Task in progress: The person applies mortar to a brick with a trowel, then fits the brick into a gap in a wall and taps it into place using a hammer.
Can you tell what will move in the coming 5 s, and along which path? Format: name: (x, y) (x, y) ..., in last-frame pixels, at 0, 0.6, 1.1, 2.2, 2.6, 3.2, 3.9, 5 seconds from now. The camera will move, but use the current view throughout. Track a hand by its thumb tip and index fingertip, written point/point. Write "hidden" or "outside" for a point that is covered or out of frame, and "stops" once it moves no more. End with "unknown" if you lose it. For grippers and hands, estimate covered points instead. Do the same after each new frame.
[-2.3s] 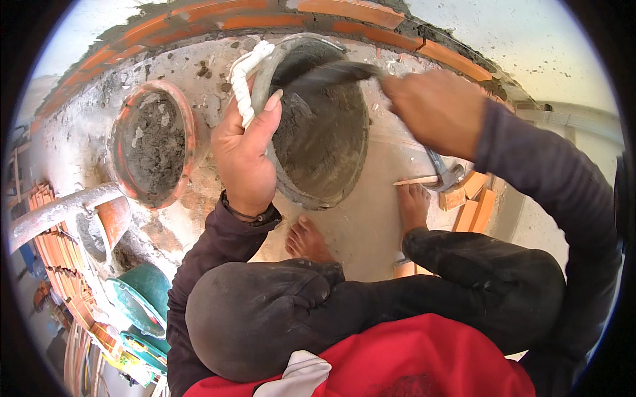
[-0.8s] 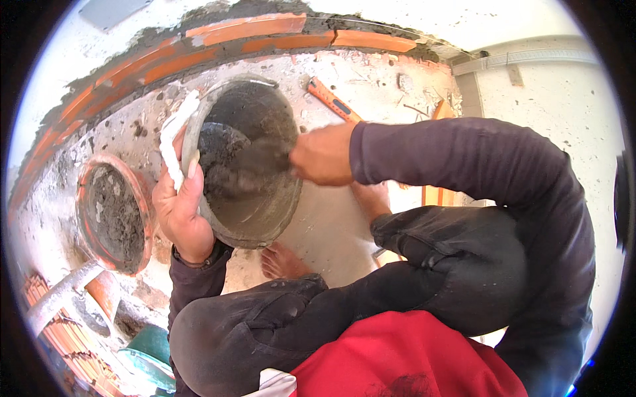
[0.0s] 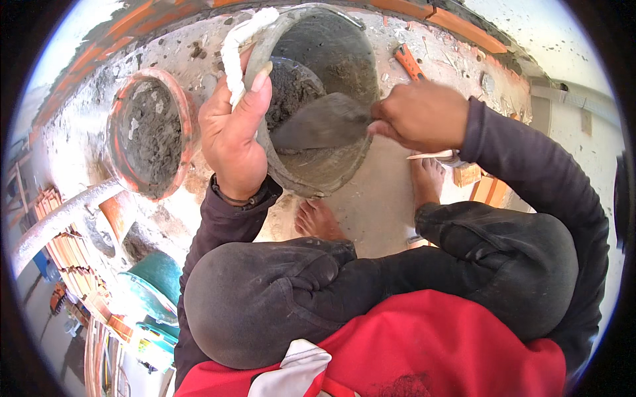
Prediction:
gray mortar bucket with white handle: (310, 97) (304, 95) (292, 92) (290, 87) stops
pointed trowel with wooden handle: (333, 122) (325, 133) (422, 112) (456, 44) (465, 48) (475, 49) (479, 26) (477, 30)
left hand: (257, 80)/(257, 46) (231, 83)/(240, 49) (192, 95)/(220, 59) (184, 85)/(217, 61) (179, 87)/(212, 62) (177, 91)/(208, 61) (182, 83)/(216, 53) (181, 85)/(212, 55)
right hand: (378, 124)/(396, 115) (380, 141)/(388, 131) (481, 131)/(483, 122) (482, 65)/(480, 68) (490, 66)/(494, 77) (498, 92)/(499, 86) (489, 56)/(491, 49) (485, 64)/(486, 53)

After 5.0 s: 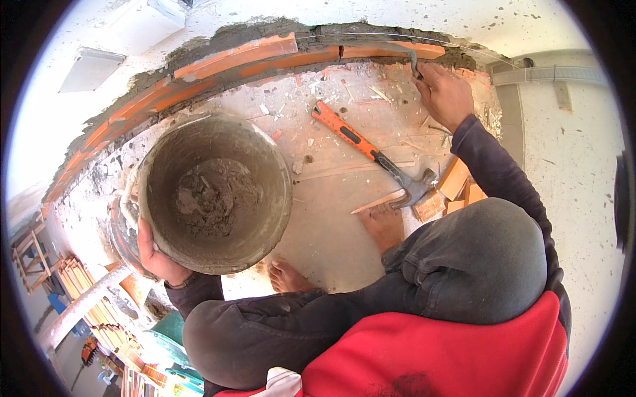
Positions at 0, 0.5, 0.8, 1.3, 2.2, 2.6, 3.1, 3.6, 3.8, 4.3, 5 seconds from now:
pointed trowel with wooden handle: (397, 45) (415, 47) (435, 53) (484, 67) (479, 73) (421, 80) (435, 69) (446, 73) (440, 71) (456, 74) (458, 82)
right hand: (417, 81)/(416, 67) (437, 85)/(441, 73) (454, 88)/(458, 78) (494, 101)/(500, 93) (490, 110)/(495, 103) (451, 113)/(454, 111) (454, 95)/(465, 105) (469, 98)/(478, 105) (468, 99)/(478, 104) (477, 97)/(484, 105) (480, 101)/(485, 121)

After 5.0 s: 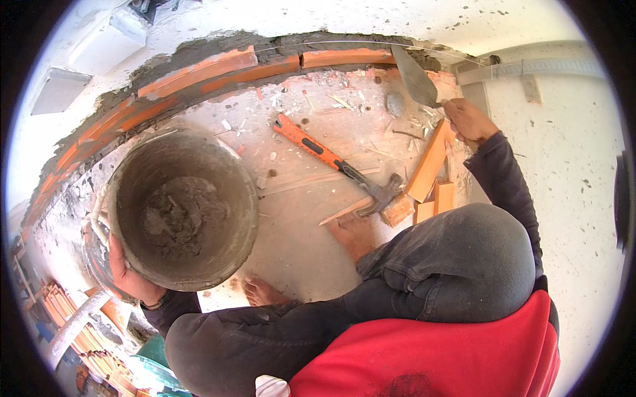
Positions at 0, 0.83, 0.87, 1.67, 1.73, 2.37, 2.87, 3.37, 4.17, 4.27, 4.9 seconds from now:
pointed trowel with wooden handle: (420, 84) (318, 72) (324, 69) (325, 85) (320, 85) (323, 85) (353, 81) (372, 114) (358, 93) (352, 87) (362, 96)
right hand: (444, 102)/(450, 121) (347, 88)/(363, 93) (353, 88)/(367, 93) (351, 97)/(368, 106) (351, 98)/(367, 107) (352, 92)/(365, 115) (379, 101)/(388, 118) (410, 141)/(417, 136) (394, 90)/(393, 81) (389, 85)/(389, 76) (406, 110)/(409, 102)

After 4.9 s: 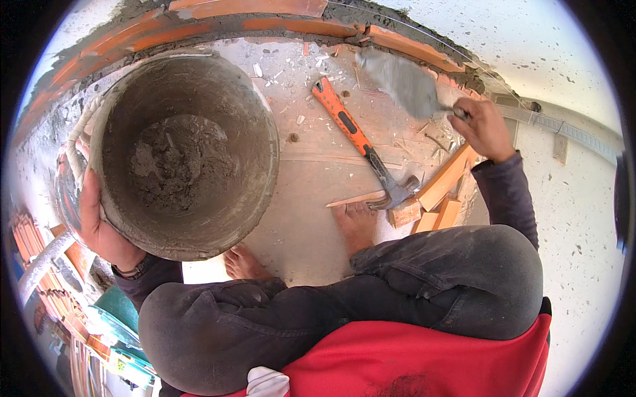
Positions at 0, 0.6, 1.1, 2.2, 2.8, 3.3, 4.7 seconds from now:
pointed trowel with wooden handle: (415, 90) (425, 92) (408, 90) (399, 85) (403, 89) (409, 89) (416, 86)
right hand: (455, 122)/(459, 116) (454, 110)/(459, 113) (443, 108)/(449, 107) (436, 105)/(441, 101) (439, 109)/(442, 103) (445, 113)/(450, 109) (452, 116)/(457, 114)

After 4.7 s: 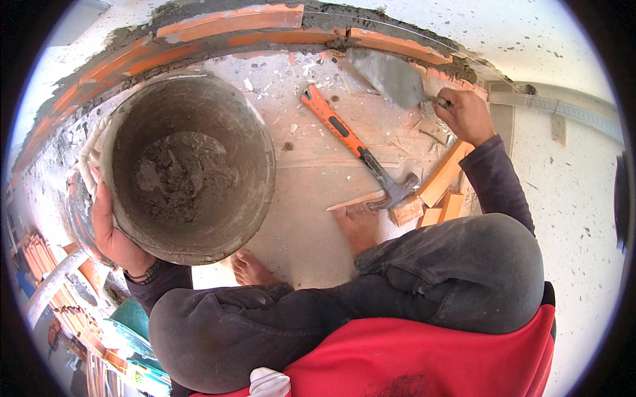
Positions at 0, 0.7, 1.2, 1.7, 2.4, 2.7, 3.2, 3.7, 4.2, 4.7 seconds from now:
pointed trowel with wooden handle: (400, 82) (372, 84) (378, 66) (390, 94) (403, 71) (400, 59) (416, 54) (413, 55) (401, 59) (401, 72)
right hand: (440, 108)/(445, 105) (415, 94)/(417, 88) (418, 88)/(420, 81) (427, 128)/(428, 130) (432, 115)/(433, 101) (425, 103)/(424, 87) (444, 101)/(444, 89) (436, 99)/(438, 85) (425, 102)/(425, 88) (432, 116)/(433, 99)

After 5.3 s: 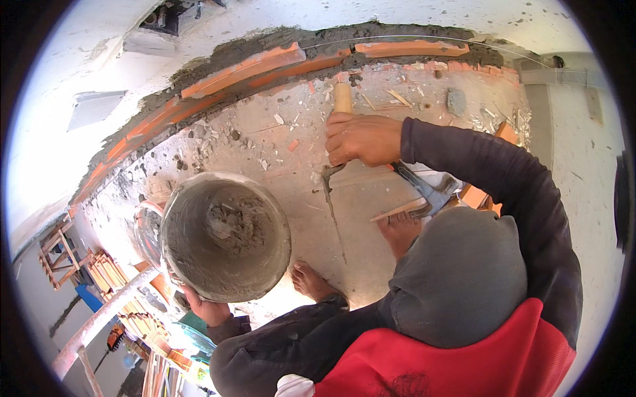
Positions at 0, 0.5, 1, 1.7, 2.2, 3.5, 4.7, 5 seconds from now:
gray mortar bucket with white handle: (226, 236) (224, 241) (223, 239) (223, 241) (226, 233) (229, 229) (235, 222) (239, 235)
pointed trowel with wooden handle: (329, 197) (324, 176) (322, 167) (314, 166) (405, 74) (290, 92) (276, 184) (278, 169)
left hand: (181, 287)/(186, 264) (183, 289)/(188, 267) (185, 286)/(188, 264) (184, 287)/(187, 265) (182, 284)/(184, 262) (185, 277)/(185, 254) (186, 248)/(189, 220) (199, 241)/(187, 210)
right hand: (353, 157)/(346, 159) (345, 134)/(334, 139) (348, 127)/(337, 132) (371, 141)/(357, 132) (441, 110)/(438, 94) (331, 105)/(343, 97) (352, 182)/(343, 174) (345, 176)/(332, 162)

